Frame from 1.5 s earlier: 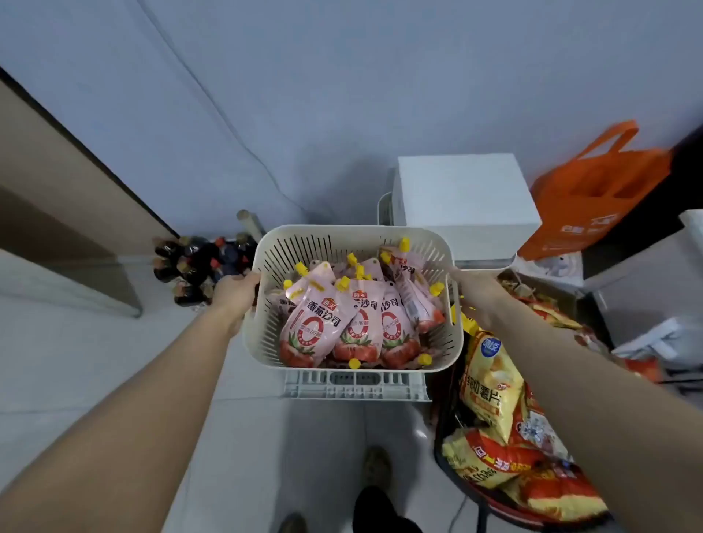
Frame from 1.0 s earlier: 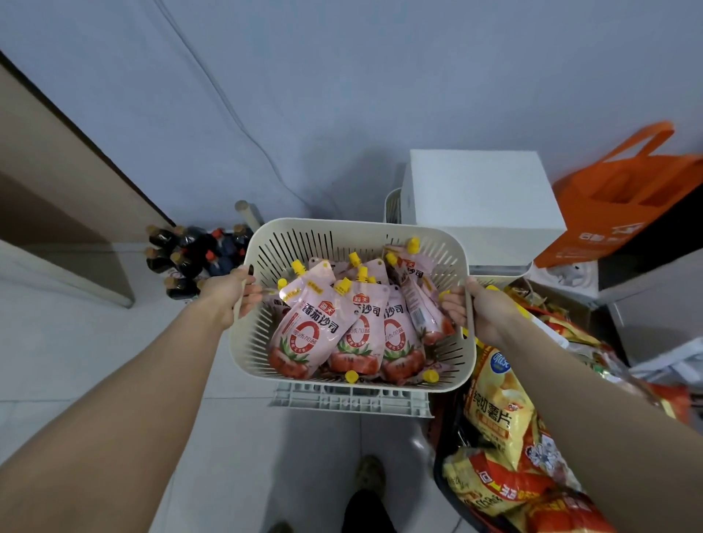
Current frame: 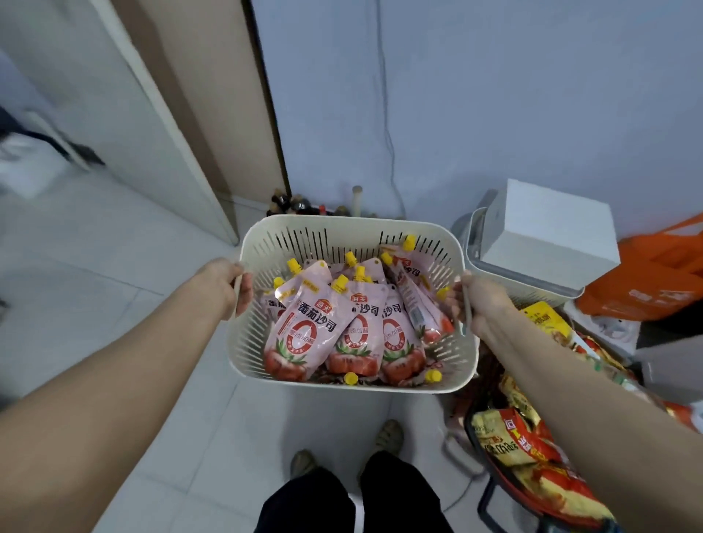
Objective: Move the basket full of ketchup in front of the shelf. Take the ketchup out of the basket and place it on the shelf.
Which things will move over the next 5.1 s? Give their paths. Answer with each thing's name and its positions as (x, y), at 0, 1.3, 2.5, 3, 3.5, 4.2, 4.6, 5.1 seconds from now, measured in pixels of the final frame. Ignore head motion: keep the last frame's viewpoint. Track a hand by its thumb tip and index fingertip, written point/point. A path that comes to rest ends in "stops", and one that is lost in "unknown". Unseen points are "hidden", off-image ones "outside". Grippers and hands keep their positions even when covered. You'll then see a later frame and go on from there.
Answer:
white slotted plastic basket: (354, 304) outside outside outside outside outside stops
pink ketchup pouch: (305, 332) (305, 332) (305, 332) (305, 332) (305, 332) outside outside hidden
pink ketchup pouch: (420, 303) (420, 303) (420, 303) (420, 303) (420, 303) outside outside hidden
left hand: (241, 268)/(250, 275) outside unknown
right hand: (462, 283)/(455, 287) outside outside outside outside outside outside unknown

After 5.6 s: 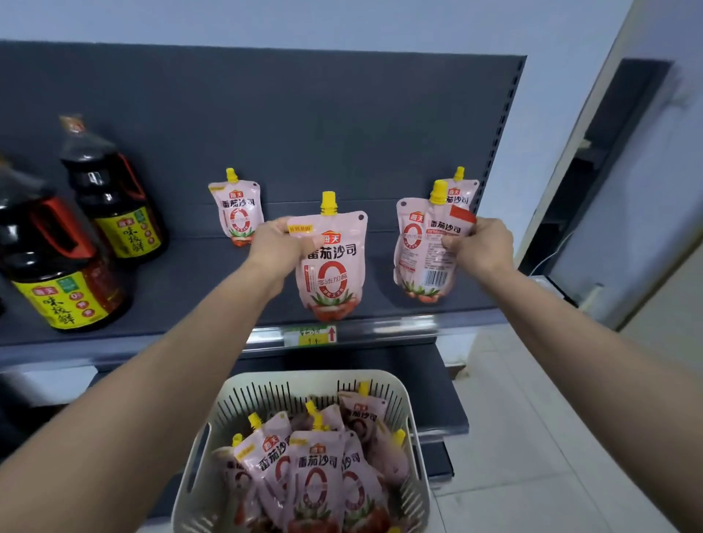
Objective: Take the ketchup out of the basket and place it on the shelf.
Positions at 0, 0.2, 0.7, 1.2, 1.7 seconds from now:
pink ketchup pouch: (331, 264) (332, 249) (326, 234) stops
pink ketchup pouch: (428, 248) (432, 228) (401, 217) (393, 224) (392, 224)
left hand: (323, 239)/(321, 229) (330, 215)/(326, 206) (344, 194)/(343, 185) (351, 195)/(353, 186) (346, 202)/(348, 191)
right hand: (443, 238)/(445, 234) (445, 213)/(449, 211) (420, 192)/(420, 194) (411, 198)/(411, 197) (418, 198)/(415, 198)

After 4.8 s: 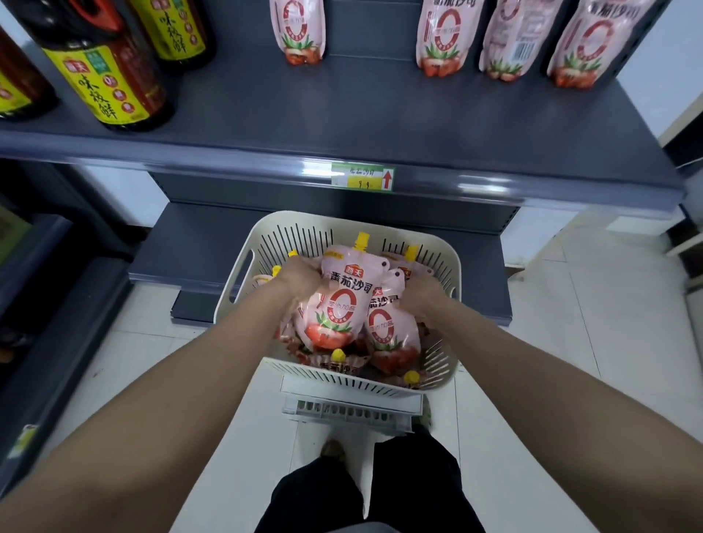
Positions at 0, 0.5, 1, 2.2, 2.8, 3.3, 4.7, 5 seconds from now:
pink ketchup pouch: (345, 299) (345, 156) (319, 27) (283, 47) (288, 53) (291, 46) (284, 9) (284, 9)
pink ketchup pouch: (389, 322) (407, 193) (432, 7) (368, 23) (370, 18) (369, 10) (365, 26) (365, 26)
pink ketchup pouch: (308, 290) (308, 290) (308, 290) (308, 290) (308, 290) (308, 290) (308, 290) (313, 306)
left hand: (339, 283)/(332, 272) (326, 140)/(332, 130) outside (271, 20)/(273, 2) (274, 29)/(276, 18) (274, 27)/(280, 18) (299, 189)/(306, 179) (298, 277)/(300, 268)
right hand: (396, 294)/(400, 296) (426, 169)/(428, 173) outside (381, 1)/outside outside outside/(389, 0) (327, 164)/(333, 156) (353, 265)/(360, 258)

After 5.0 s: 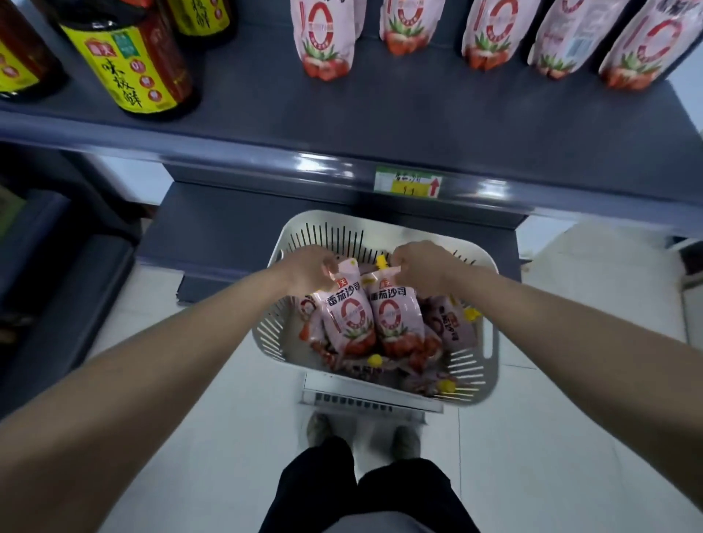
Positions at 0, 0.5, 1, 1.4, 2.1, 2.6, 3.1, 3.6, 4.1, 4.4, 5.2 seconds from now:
pink ketchup pouch: (347, 313) (349, 314) (358, 315) (367, 245) (287, 17) (299, 35) (313, 41) (308, 33) outside stops
pink ketchup pouch: (395, 313) (391, 310) (394, 308) (411, 233) (432, 18) (405, 38) (402, 51) (362, 67) (306, 78) (307, 79) (293, 80)
left hand: (336, 285)/(335, 274) (342, 299)/(328, 301) (345, 298)/(341, 297) (352, 232)/(360, 215) outside (282, 10)/outside (299, 18)/(303, 2) (277, 18)/outside (238, 37)/(238, 22) (241, 46)/(242, 34) (347, 248)/(353, 242)
right hand: (393, 275)/(397, 266) (401, 300)/(408, 303) (401, 295)/(410, 295) (434, 222)/(431, 228) outside (416, 25)/(415, 13) (411, 32)/(407, 22) (373, 50)/(369, 37) (317, 64)/(307, 61) (321, 75)/(313, 56) (400, 244)/(401, 245)

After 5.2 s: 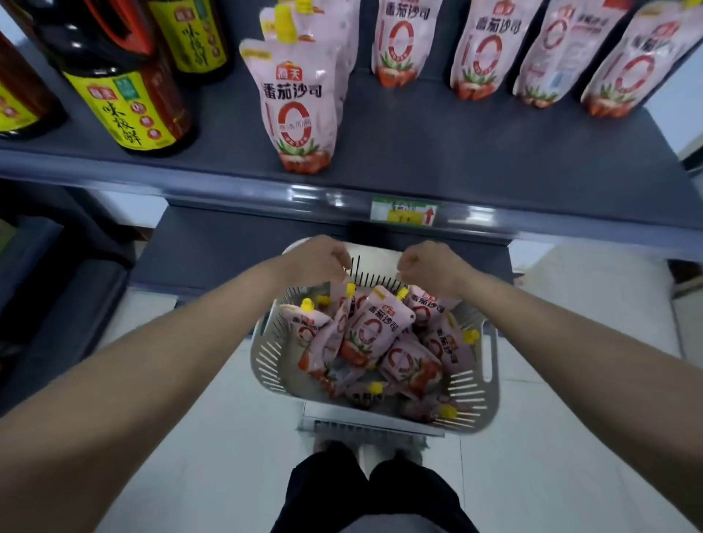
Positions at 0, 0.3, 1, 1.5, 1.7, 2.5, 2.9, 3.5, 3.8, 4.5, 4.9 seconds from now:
pink ketchup pouch: (327, 339) (327, 336) (332, 346) (354, 358) (354, 355) (365, 303) (388, 159) (389, 105) (385, 107) (388, 101) (391, 89)
pink ketchup pouch: (373, 326) (373, 326) (384, 317) (417, 308) (423, 308) (460, 236) (513, 93) (446, 34) (424, 36) (410, 18) (414, 6)
left hand: (345, 278)/(351, 271) (339, 296)/(336, 301) (351, 324)/(346, 328) (360, 348)/(360, 323) (369, 357)/(345, 322) (373, 290)/(360, 290) (392, 142)/(377, 132) (395, 74)/(383, 63) (392, 73)/(382, 61) (377, 82)/(382, 72) (380, 65)/(376, 57)
right hand: (397, 272)/(399, 272) (409, 313)/(415, 303) (403, 308)/(403, 306) (433, 294)/(424, 289) (438, 290)/(432, 288) (478, 208)/(494, 213) (540, 53)/(575, 52) (463, 18)/(467, 6) (434, 19)/(433, 5) (413, 40)/(410, 35) (437, 40)/(431, 28)

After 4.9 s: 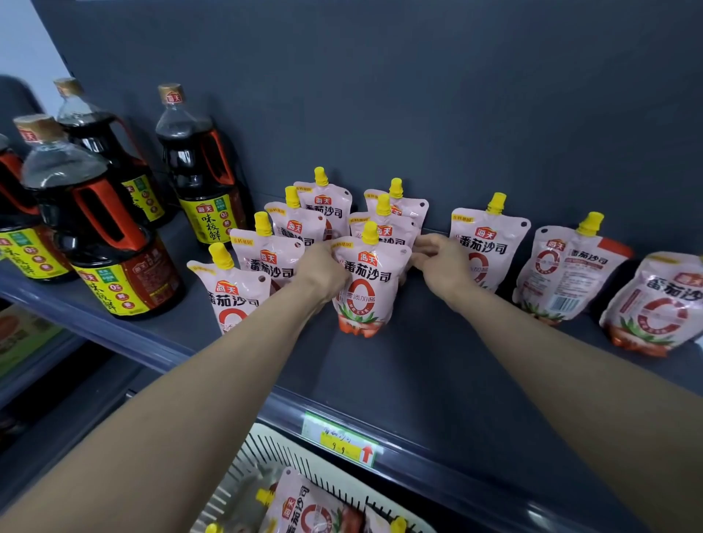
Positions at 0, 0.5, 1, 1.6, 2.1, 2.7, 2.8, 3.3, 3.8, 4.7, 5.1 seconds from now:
pink ketchup pouch: (367, 285) (368, 275) (367, 277) (352, 319) stops
pink ketchup pouch: outside outside outside outside outside outside outside outside outside (308, 366) (320, 347)
pink ketchup pouch: (308, 509) (308, 509) (308, 509) (308, 509) (305, 522) (309, 508) (307, 509) outside (313, 524) (427, 312) (409, 308)
left hand: (342, 275)/(345, 263) (347, 266)/(344, 247) (338, 280)/(329, 257) outside/(255, 528) outside/(203, 514) (199, 527)/(211, 514) (203, 531)/(213, 519) outside/(232, 520) (212, 529)/(213, 510) (289, 331)/(300, 311) (309, 306)/(316, 292)
right hand: (411, 254)/(409, 241) (428, 254)/(424, 243) (423, 274)/(414, 260) outside outside/(319, 530) outside/(319, 503) outside/(319, 503) outside/(296, 526) (307, 530)/outside (456, 339)/(432, 306) (420, 322)/(414, 293)

